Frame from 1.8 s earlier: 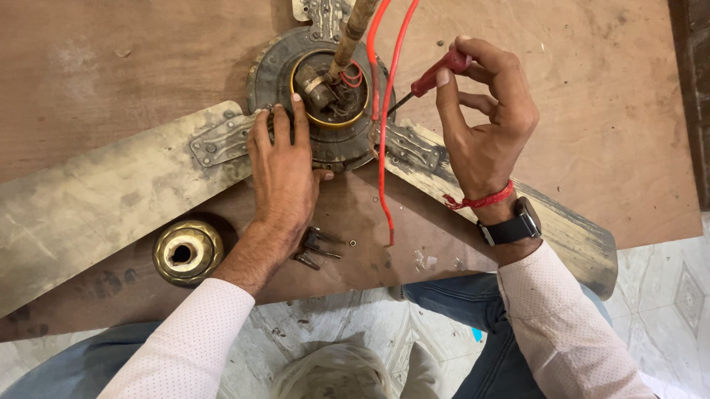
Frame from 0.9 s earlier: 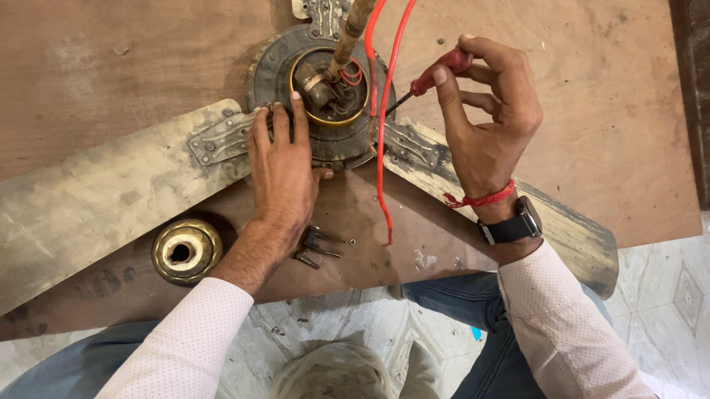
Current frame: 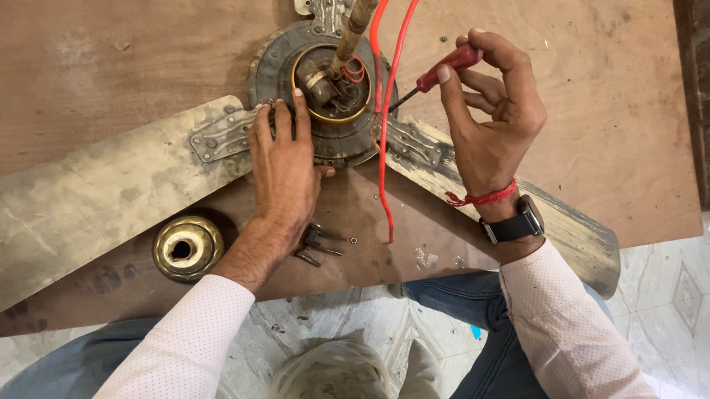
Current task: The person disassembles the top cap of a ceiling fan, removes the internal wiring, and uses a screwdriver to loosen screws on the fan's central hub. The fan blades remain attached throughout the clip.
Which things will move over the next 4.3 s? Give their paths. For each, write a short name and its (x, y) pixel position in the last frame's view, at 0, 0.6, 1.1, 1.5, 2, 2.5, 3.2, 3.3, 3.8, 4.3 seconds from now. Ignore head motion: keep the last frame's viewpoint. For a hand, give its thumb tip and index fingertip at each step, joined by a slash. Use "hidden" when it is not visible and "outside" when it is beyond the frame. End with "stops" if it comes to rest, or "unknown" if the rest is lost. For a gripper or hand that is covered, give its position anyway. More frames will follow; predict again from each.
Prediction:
right hand: (445, 71)/(476, 42) (446, 72)/(478, 41) (444, 74)/(475, 42) (445, 69)/(465, 47) (449, 65)/(466, 44) (453, 60)/(466, 47) (450, 57)/(460, 47) (447, 59)/(458, 50) stops

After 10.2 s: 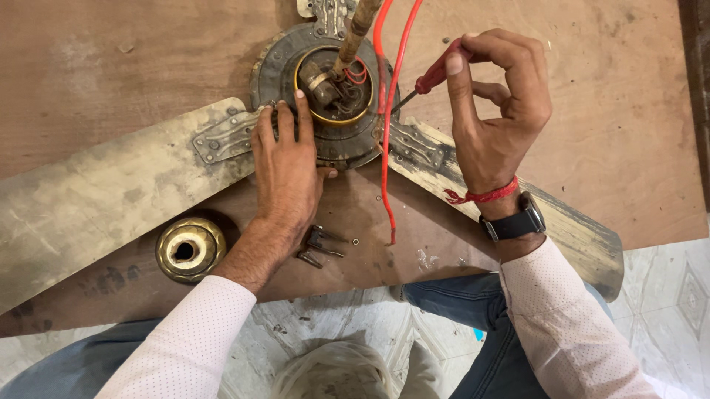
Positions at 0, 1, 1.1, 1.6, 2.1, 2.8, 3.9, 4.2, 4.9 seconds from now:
right hand: (455, 55)/(465, 47) (454, 55)/(466, 44) (458, 54)/(468, 39) (460, 55)/(468, 36) (460, 56)/(467, 35) (462, 56)/(468, 39) (456, 52)/(462, 45) (465, 54)/(471, 32) (455, 55)/(468, 35)

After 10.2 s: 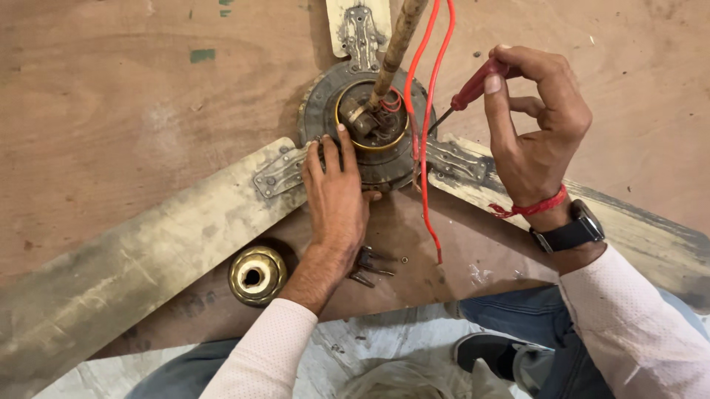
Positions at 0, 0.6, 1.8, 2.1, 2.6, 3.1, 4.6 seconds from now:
red-handled screwdriver: (465, 96) (469, 89) (472, 98) (471, 102) (466, 91) (471, 80) (450, 81)
left hand: (379, 197)/(337, 128) (379, 194)/(340, 127) (376, 203)/(342, 141) (379, 205)/(342, 147) (369, 203)/(332, 140) (354, 186)/(328, 116) (359, 168)/(323, 95)
right hand: (494, 76)/(500, 53) (491, 70)/(505, 50) (487, 85)/(496, 57) (484, 93)/(487, 65) (479, 88)/(484, 53) (486, 73)/(492, 40) (464, 70)/(472, 42)

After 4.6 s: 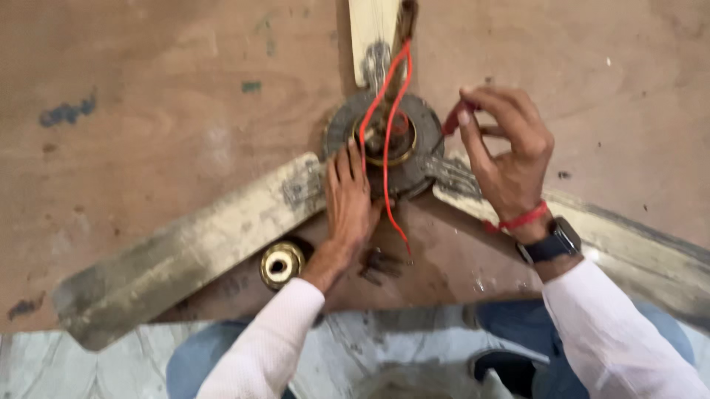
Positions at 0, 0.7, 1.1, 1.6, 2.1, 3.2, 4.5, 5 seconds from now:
left hand: (390, 200)/(353, 138) (391, 210)/(357, 148) (389, 209)/(356, 149) (386, 207)/(357, 148) (390, 209)/(360, 152) (388, 209)/(361, 158) (387, 218)/(386, 171) (385, 216)/(386, 170)

